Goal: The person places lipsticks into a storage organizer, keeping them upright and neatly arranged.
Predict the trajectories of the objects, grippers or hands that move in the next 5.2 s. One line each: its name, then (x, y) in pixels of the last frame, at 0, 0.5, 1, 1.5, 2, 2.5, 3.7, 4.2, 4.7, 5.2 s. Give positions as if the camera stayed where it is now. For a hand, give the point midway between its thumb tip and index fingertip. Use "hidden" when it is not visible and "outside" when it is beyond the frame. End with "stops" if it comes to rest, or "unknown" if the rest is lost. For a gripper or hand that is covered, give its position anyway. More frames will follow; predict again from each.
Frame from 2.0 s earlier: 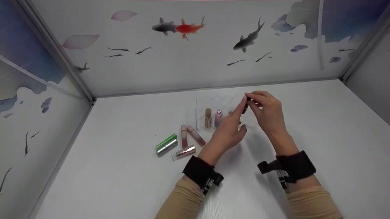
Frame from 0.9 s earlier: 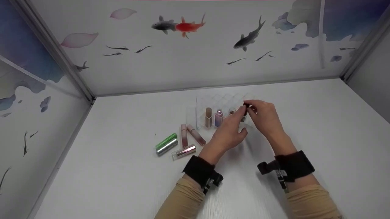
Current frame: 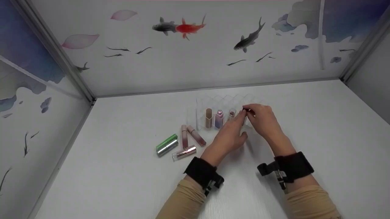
left hand: (247, 121) (246, 122) (246, 122) (246, 122) (245, 121) (243, 119) (186, 147) (183, 151) (183, 153) (182, 155)
right hand: (248, 110) (247, 112) (247, 112) (247, 112) (246, 113) (244, 109) (203, 147) (196, 146) (198, 152) (199, 153)

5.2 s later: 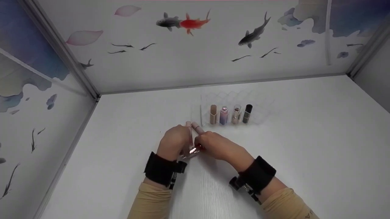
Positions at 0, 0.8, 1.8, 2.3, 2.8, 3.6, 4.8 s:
rose gold lipstick with clear cap: (191, 153) (207, 136) (235, 102) (246, 100) (263, 100) (265, 99) (263, 103)
left hand: (187, 151) (205, 139) (235, 104) (247, 108) (264, 105) (265, 108) (263, 112)
right hand: (203, 149) (214, 138) (234, 103) (249, 97) (265, 93) (268, 93) (265, 98)

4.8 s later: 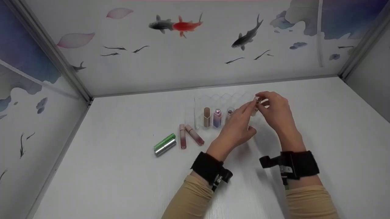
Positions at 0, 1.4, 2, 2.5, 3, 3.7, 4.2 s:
rose gold lipstick with clear cap: (256, 106) (254, 109) (254, 110) (254, 110) (254, 111) (253, 113) (252, 116)
left hand: (256, 115) (256, 119) (256, 121) stops
right hand: (258, 101) (258, 106) (259, 107) (258, 109) (257, 109) (256, 108) (255, 104)

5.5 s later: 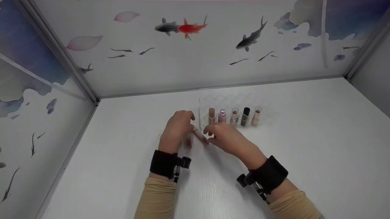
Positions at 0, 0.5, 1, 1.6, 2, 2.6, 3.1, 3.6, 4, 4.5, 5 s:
pink gradient lip gloss tube: (200, 136) (200, 135) (203, 137) (208, 123) (210, 110) (207, 103) (206, 103) (206, 106) (206, 108) (206, 110) (206, 111)
left hand: (195, 125) (196, 126) (201, 131) (204, 118) (210, 103) (210, 98) (211, 99) (211, 100) (211, 103) (210, 106) (210, 108)
right hand: (210, 138) (205, 140) (213, 143) (219, 133) (217, 122) (215, 109) (215, 109) (215, 110) (214, 112) (212, 116) (211, 117)

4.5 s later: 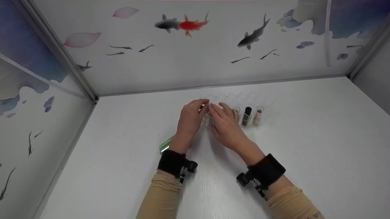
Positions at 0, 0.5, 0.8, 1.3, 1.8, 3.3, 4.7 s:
pink gradient lip gloss tube: hidden hidden hidden hidden hidden (187, 138) (208, 118)
left hand: (211, 105) (211, 107) (211, 108) (211, 108) (209, 107) (191, 126) (213, 112)
right hand: (213, 115) (212, 116) (213, 117) (213, 117) (211, 116) (195, 149) (212, 122)

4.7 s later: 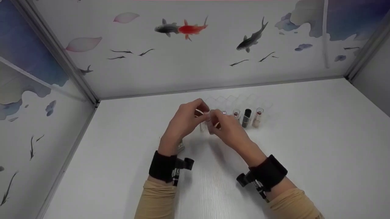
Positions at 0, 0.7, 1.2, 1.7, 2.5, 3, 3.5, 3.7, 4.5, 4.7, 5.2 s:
pink gradient lip gloss tube: (208, 120) (221, 107) (219, 105) (217, 107) (218, 111) stops
left hand: (213, 115) (224, 104) (222, 103) (220, 105) (221, 108) (220, 110) (221, 111) stops
right hand: (212, 124) (223, 105) (223, 104) (223, 107) (223, 110) (223, 112) (222, 112) stops

